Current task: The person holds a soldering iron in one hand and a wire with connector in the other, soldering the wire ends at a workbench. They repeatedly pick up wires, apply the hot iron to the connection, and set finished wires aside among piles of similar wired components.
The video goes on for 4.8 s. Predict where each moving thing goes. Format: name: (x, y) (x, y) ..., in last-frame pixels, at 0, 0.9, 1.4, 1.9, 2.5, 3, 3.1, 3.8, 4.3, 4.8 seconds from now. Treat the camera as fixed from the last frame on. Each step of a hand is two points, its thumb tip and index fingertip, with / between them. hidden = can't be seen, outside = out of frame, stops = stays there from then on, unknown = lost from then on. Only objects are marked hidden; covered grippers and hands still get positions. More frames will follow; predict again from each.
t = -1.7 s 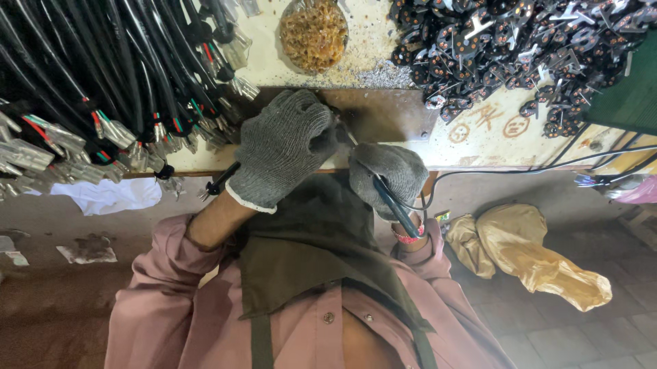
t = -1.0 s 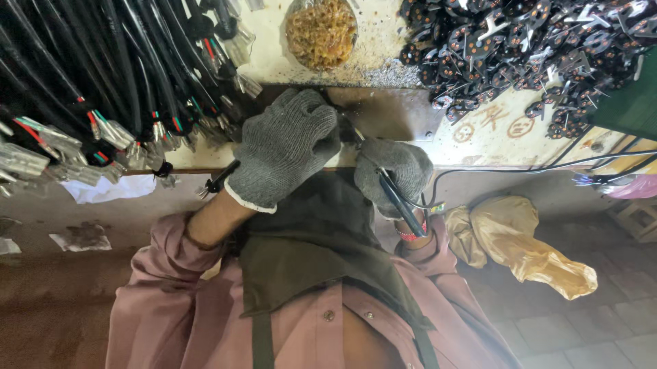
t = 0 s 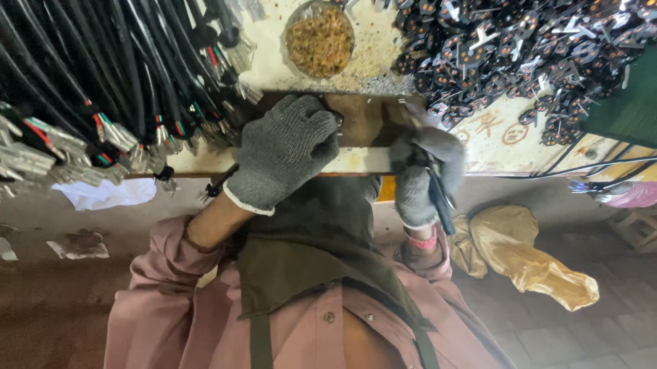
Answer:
blue-handled soldering iron: (433, 176) (414, 184) (395, 167) (429, 208) (366, 169) (430, 170) (413, 208) (456, 179) (393, 172) (398, 184)
black cable with colored wire ends: (228, 175) (208, 174) (209, 173) (218, 174) (221, 171) hidden hidden hidden hidden hidden
black cable with colored wire ends: hidden hidden hidden hidden hidden hidden hidden (332, 178) (311, 153) (328, 167)
small black connector with metal tab: (338, 119) (316, 112) (318, 115) (338, 126) hidden hidden hidden hidden hidden hidden
small black connector with metal tab: hidden (387, 129) (383, 115) (379, 99) stops
left hand: (332, 137)/(329, 124) (309, 127)/(303, 120) (310, 128)/(308, 123) (328, 140)/(327, 132) (325, 148)/(321, 129) (427, 115)/(455, 67) (458, 129)/(487, 88) (298, 189)/(316, 166) (315, 163)/(313, 150) (323, 176)/(324, 160)
right hand: (401, 155)/(416, 145) (386, 127)/(416, 125) (376, 134)/(387, 123) (403, 155)/(413, 141) (346, 158)/(350, 148) (427, 143)/(431, 138) (420, 143)/(428, 135) (411, 156)/(412, 135) (357, 154)/(367, 138) (340, 164)/(376, 139)

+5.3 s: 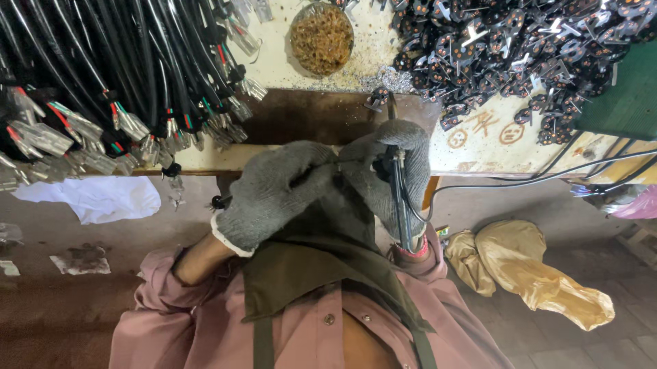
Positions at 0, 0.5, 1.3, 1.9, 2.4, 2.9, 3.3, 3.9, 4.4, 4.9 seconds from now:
blue-handled soldering iron: (397, 179) (407, 177) (396, 169) (369, 163) (383, 193) (375, 194) stops
black cable with colored wire ends: (303, 177) (207, 180) (218, 181) (219, 179) (220, 173) (221, 170) (220, 168) (213, 170) (214, 175) (220, 169)
small black connector with metal tab: (378, 98) (378, 98) (361, 123) (334, 113) (336, 114) (337, 114) (337, 112) hidden hidden hidden
left hand: (325, 176)/(324, 163) (302, 109)/(285, 108) (316, 122)/(307, 115) (320, 134)/(317, 123) (325, 134)/(319, 125) (328, 132)/(322, 124) (331, 142)/(330, 123) (333, 131)/(332, 120) (334, 127)/(323, 126) (334, 130)/(328, 123)
right hand: (352, 174)/(385, 139) (379, 136)/(408, 128) (363, 143)/(387, 132) (340, 137)/(363, 121) (362, 180)/(374, 162) (354, 179)/(364, 162) (347, 181)/(359, 164) (352, 173)/(361, 159) (354, 180)/(362, 164) (354, 172)/(362, 164)

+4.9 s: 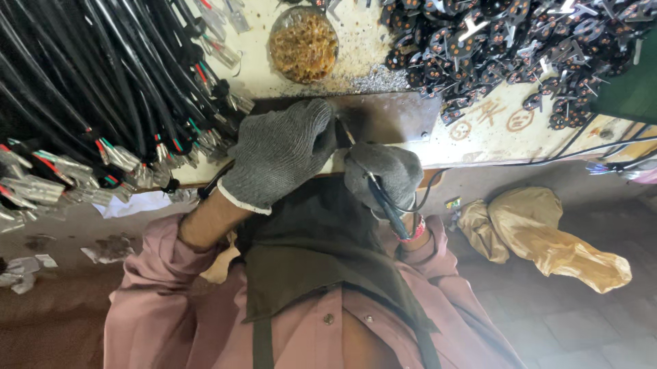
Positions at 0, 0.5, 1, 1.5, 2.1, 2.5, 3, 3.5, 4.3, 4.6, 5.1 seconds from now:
blue-handled soldering iron: (376, 188) (378, 184) (375, 184) (394, 175) (397, 159) (370, 160) (376, 192) (382, 183) (394, 183) (402, 166) (366, 167)
black cable with colored wire ends: (218, 179) (218, 178) (220, 174) (213, 179) (218, 178) (217, 179) (222, 189) (228, 208) (281, 145) (182, 167) (301, 161)
small black connector with metal tab: hidden (333, 112) (326, 118) (320, 125) (326, 121) (325, 120) (324, 119) (306, 116) stops
left hand: (330, 129)/(323, 122) (331, 127)/(319, 126) (332, 127)/(319, 126) (316, 133)/(306, 130) (322, 138)/(312, 131) (327, 131)/(315, 119) (322, 123)/(309, 124) (320, 160)/(321, 143) (296, 127)/(292, 121) (285, 52)/(275, 49) (318, 164)/(314, 152)
right hand: (355, 168)/(362, 158) (354, 168)/(362, 152) (352, 169)/(360, 157) (380, 147)/(384, 138) (375, 114)/(374, 126) (335, 122)/(354, 100) (344, 155)/(354, 157) (343, 155)/(353, 150) (357, 149)/(393, 154) (369, 139)/(405, 131) (323, 156)/(347, 135)

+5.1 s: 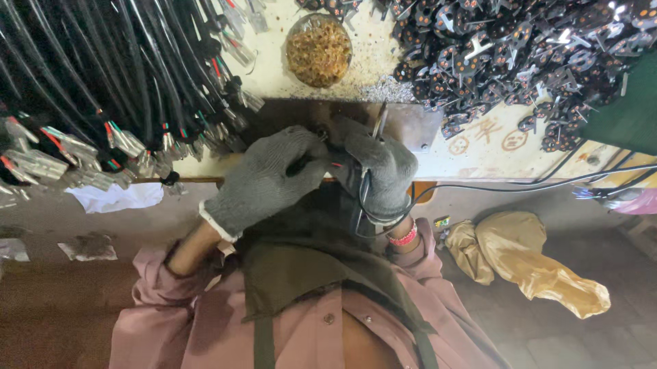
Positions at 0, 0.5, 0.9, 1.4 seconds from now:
blue-handled soldering iron: (366, 174) (371, 171) (369, 167) (375, 156)
black cable with colored wire ends: (303, 164) (205, 179) (215, 175) (203, 183)
left hand: (320, 168)/(316, 156) (317, 147)/(319, 134) (322, 139)/(316, 128) (321, 137)/(317, 123)
right hand: (324, 161)/(350, 141) (346, 136)/(351, 123) (330, 143)/(349, 120) (332, 142)/(349, 116)

